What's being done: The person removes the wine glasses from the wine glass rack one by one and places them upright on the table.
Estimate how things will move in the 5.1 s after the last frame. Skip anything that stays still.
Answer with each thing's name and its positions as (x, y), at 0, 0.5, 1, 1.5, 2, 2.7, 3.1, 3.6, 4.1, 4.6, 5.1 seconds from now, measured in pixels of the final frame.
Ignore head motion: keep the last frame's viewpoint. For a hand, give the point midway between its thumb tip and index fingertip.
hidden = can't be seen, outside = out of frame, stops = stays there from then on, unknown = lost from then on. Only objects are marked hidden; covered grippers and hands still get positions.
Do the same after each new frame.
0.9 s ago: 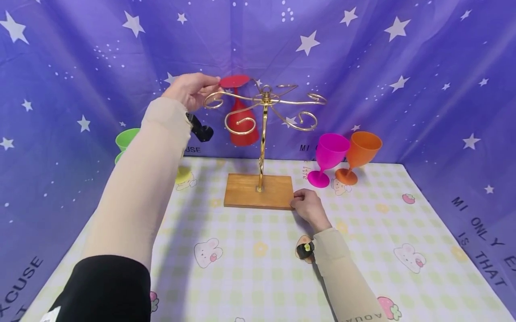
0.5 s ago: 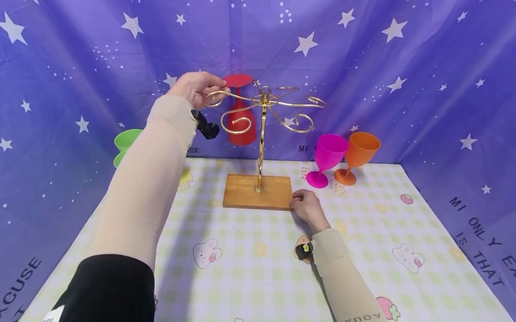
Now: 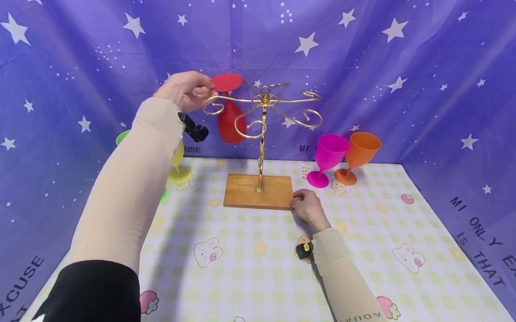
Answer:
red plastic wine glass: (231, 115) (225, 115) (229, 114) (233, 113) (232, 117) (230, 127) (221, 135) (212, 156) (227, 174) (241, 184) (248, 186)
left hand: (219, 86) (216, 79) (220, 75) (222, 74) (217, 78) (214, 90) (200, 100) (187, 124) (199, 151) (210, 169) (214, 175)
right hand: (300, 200) (300, 199) (300, 199) (300, 200) (300, 200) (300, 200) (300, 200) (300, 200) (298, 198) (288, 189) (282, 189)

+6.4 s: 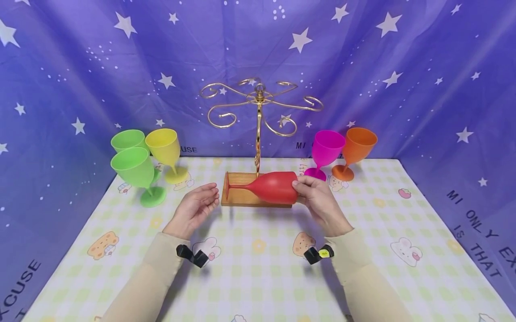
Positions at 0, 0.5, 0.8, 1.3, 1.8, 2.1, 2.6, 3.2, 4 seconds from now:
red plastic wine glass: (264, 188) (290, 188) (300, 186) (320, 180) (339, 178) (346, 176) (356, 174) (355, 172) (351, 172)
left hand: (222, 188) (226, 192) (229, 194) (229, 198) stops
right hand: (299, 184) (320, 183) (328, 179) (346, 173) (363, 170) (370, 169) (373, 171) (366, 170) (360, 167)

